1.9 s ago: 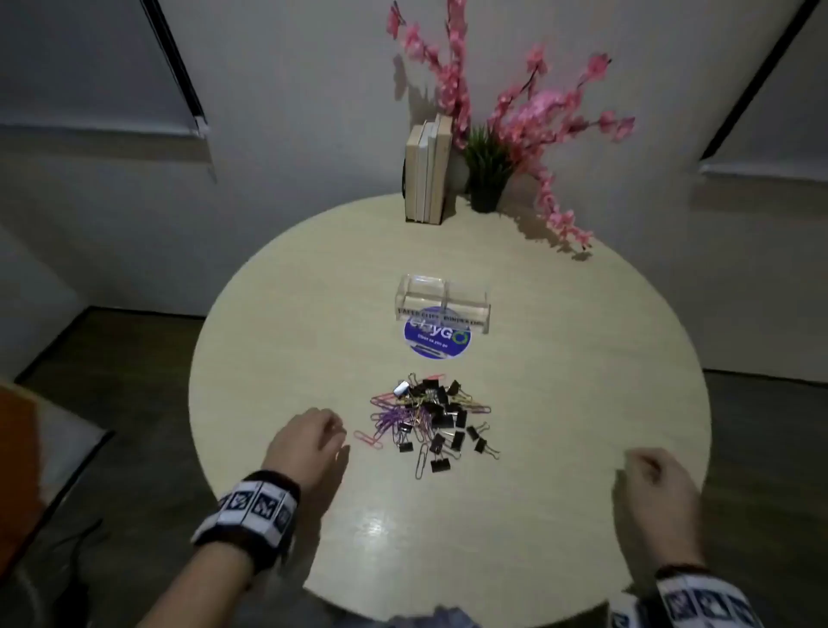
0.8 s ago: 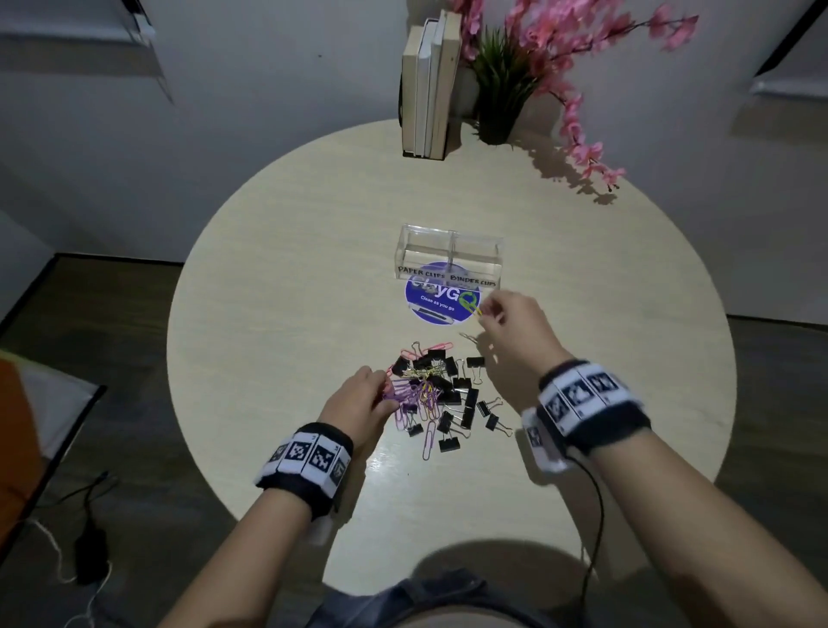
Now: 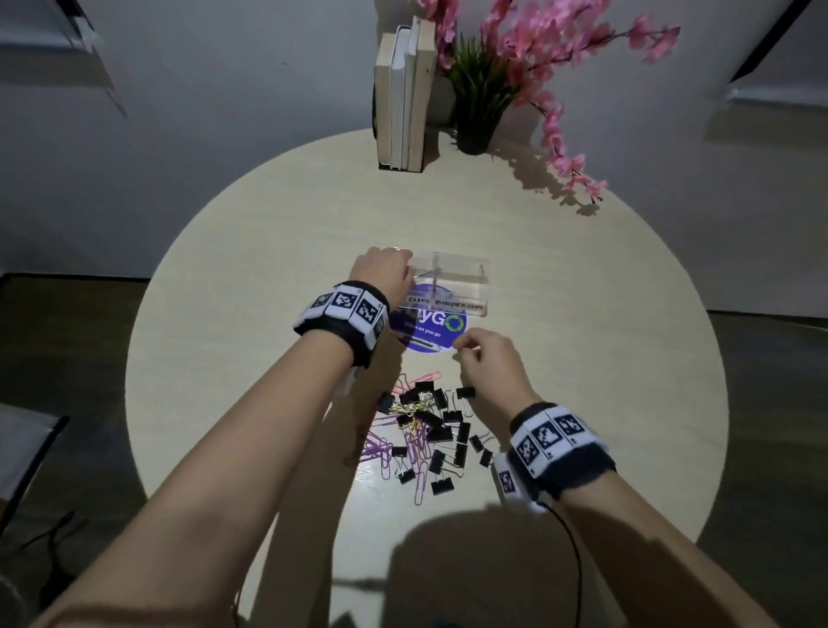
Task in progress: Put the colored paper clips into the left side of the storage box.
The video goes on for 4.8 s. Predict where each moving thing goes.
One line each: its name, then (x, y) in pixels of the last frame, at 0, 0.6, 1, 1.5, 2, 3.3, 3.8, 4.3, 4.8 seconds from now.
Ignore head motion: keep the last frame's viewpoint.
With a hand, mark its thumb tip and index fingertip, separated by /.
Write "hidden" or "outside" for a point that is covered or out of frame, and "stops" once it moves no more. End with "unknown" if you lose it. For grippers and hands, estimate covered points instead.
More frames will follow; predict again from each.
pink paper clip: (428, 377) (435, 392) (470, 370) (410, 398) (422, 281) hidden hidden hidden hidden
pink paper clips: hidden (397, 393) (408, 393) (344, 409) (369, 404) hidden hidden hidden hidden
purple paper clips: (375, 449) (375, 449) (375, 449) (375, 449) (375, 449) (375, 449) (374, 454) (373, 458) (371, 386)
black binder clip: hidden hidden hidden (384, 423) (384, 423) (369, 399) stops
left hand: (408, 266)/(404, 263) (396, 423)/(395, 410) (405, 393)/(405, 383) (354, 412)/(350, 415) (367, 401)/(360, 406) (381, 403)/(377, 385) (385, 419)/(381, 422) (376, 458)/(364, 454) (384, 391)/(380, 392)
right hand: (467, 349)/(451, 349) (453, 392)/(447, 393) (473, 377)/(462, 377) (415, 400)/(411, 398) (427, 284)/(424, 289) (474, 423)/(468, 430) (419, 410)/(427, 393) (423, 423)/(420, 415) (415, 260)/(407, 260)

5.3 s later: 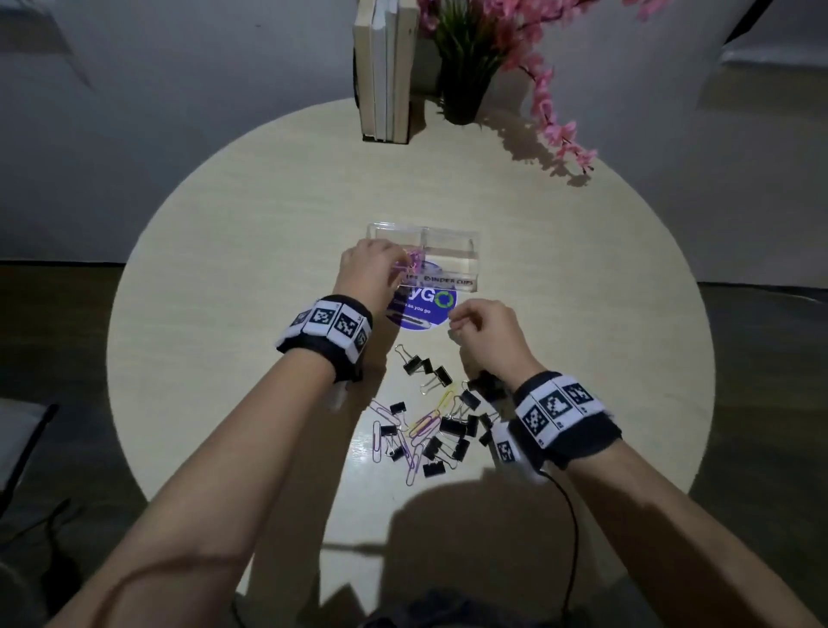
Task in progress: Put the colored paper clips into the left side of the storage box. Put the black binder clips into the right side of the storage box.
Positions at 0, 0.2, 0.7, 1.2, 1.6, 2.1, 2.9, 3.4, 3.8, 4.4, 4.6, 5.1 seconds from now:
long pink paper clip: (413, 469) (413, 469) (413, 469) (413, 469) (413, 469) (413, 469) (413, 469) (413, 469) (427, 451) (412, 263) hidden hidden
yellow and pink paper clips: (426, 422) (426, 422) (426, 422) (414, 429) (406, 407) (398, 253) hidden hidden hidden hidden hidden hidden
light purple paper clip: hidden hidden (387, 416) (387, 424) (386, 421) (373, 326) hidden hidden hidden hidden hidden hidden
small black binder clip: (397, 407) (397, 407) (386, 375) stops
black binder clip: (433, 469) (433, 469) (433, 469) (433, 469) (433, 469) (433, 469) (433, 469) (433, 469) (455, 461) (452, 452) (453, 382) (453, 225)
left hand: (399, 273)/(406, 267) (401, 379)/(409, 377) (383, 376)/(386, 370) (379, 441)/(381, 418) (379, 430)/(370, 419) (361, 336)/(362, 344) (410, 428)/(391, 423) (409, 412)/(395, 405) (425, 453)/(409, 433) (404, 261)/(403, 264) (397, 247)/(395, 252) (403, 393)/(393, 367)
right hand: (467, 323)/(448, 323) (455, 385)/(437, 394) (465, 396)/(452, 401) (418, 436)/(422, 415) (417, 412)/(427, 411) (409, 245)/(404, 238) (425, 454)/(431, 439) (459, 426)/(460, 433) (447, 450)/(468, 446) (473, 524)/(468, 485) (474, 515)/(468, 478) (459, 228)/(447, 229)

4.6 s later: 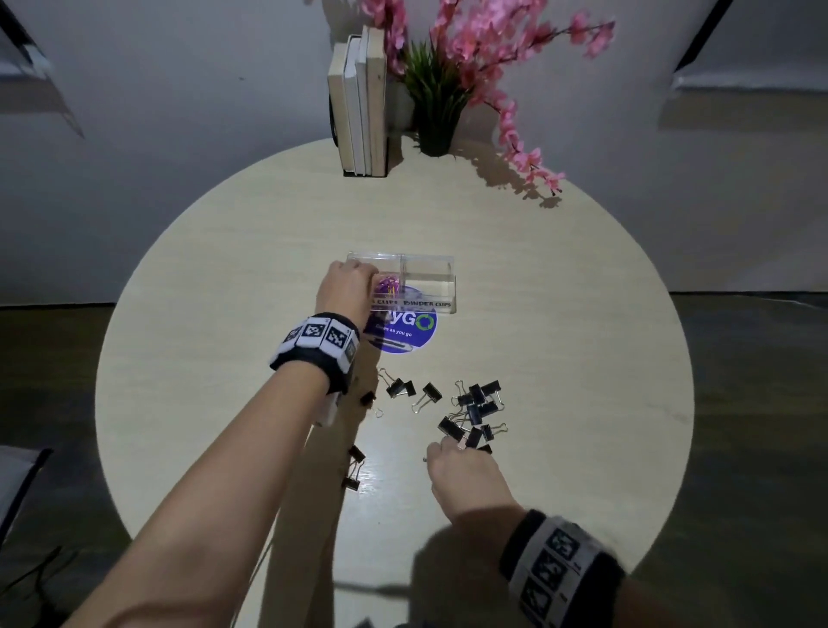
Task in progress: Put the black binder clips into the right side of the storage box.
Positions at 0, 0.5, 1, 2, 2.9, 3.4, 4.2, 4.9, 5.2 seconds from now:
pair of black binder clips: (401, 387) (401, 387) (393, 390) (423, 283) hidden hidden hidden hidden hidden
black binder clip: (432, 401) (426, 250) (418, 289) hidden hidden hidden hidden hidden hidden
black binder clips bunch: (489, 388) hidden hidden hidden (482, 397) (489, 391) (476, 328) (464, 272) hidden
black binder clip: (450, 429) (450, 429) (450, 429) (450, 429) (450, 429) (450, 429) (450, 429) (437, 433) (414, 362)
left hand: (374, 274)/(373, 279) (387, 415)/(376, 390) (360, 396)/(363, 396) (356, 391)/(338, 380) (443, 370)/(435, 360) (423, 369)/(425, 370) (420, 394)/(430, 395) (449, 442)/(426, 423) (426, 370)/(414, 369)
right hand: (460, 535)/(453, 498) (432, 253)/(422, 255) (384, 370)/(397, 367) (412, 285)/(429, 279) (474, 381)/(480, 386) (486, 377)/(484, 380) (527, 379)/(523, 393) (459, 277)/(463, 275) (451, 270)/(436, 261)

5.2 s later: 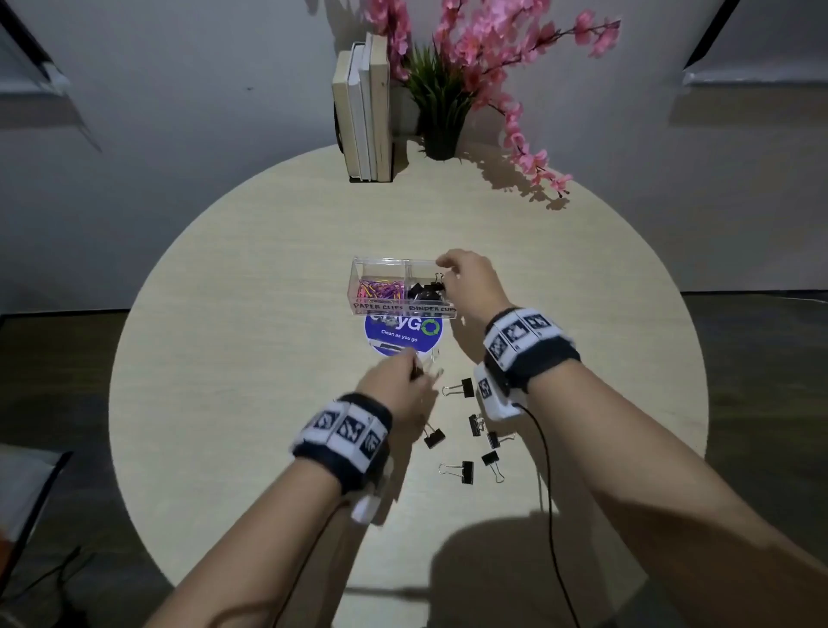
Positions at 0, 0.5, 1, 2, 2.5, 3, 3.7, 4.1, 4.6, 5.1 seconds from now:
black binder clip: (467, 387) (467, 387) (448, 382) hidden hidden hidden hidden hidden hidden hidden
black binder clip: (467, 473) (467, 473) (467, 473) (466, 472) (423, 372) (452, 289) hidden hidden hidden hidden
black binder clip: (494, 439) (494, 438) (495, 432) (496, 419) hidden hidden hidden hidden hidden hidden
small black binder clip: (490, 458) (490, 458) (490, 458) (490, 458) (490, 458) (490, 458) (468, 444) (434, 292) hidden hidden
two small black binder clips: (361, 473) (361, 473) (361, 473) (361, 473) (361, 473) (361, 473) (359, 483) (358, 489) (369, 479) (443, 276)
left hand: (431, 376)/(419, 375) (465, 317)/(467, 308) (454, 395)/(458, 384) (484, 490)/(467, 455) (443, 385)/(424, 382) (463, 301)/(455, 280) (373, 480)/(385, 467) (380, 446)/(385, 449) (373, 492)/(370, 479) (449, 277)/(442, 261)
right hand: (456, 275)/(441, 266) (490, 410)/(484, 416) (467, 436)/(461, 414) (493, 427)/(491, 417) (454, 273)/(454, 252) (500, 424)/(495, 425) (463, 447)/(464, 443) (431, 295)/(433, 294) (453, 358)/(442, 354) (518, 468)/(510, 469)

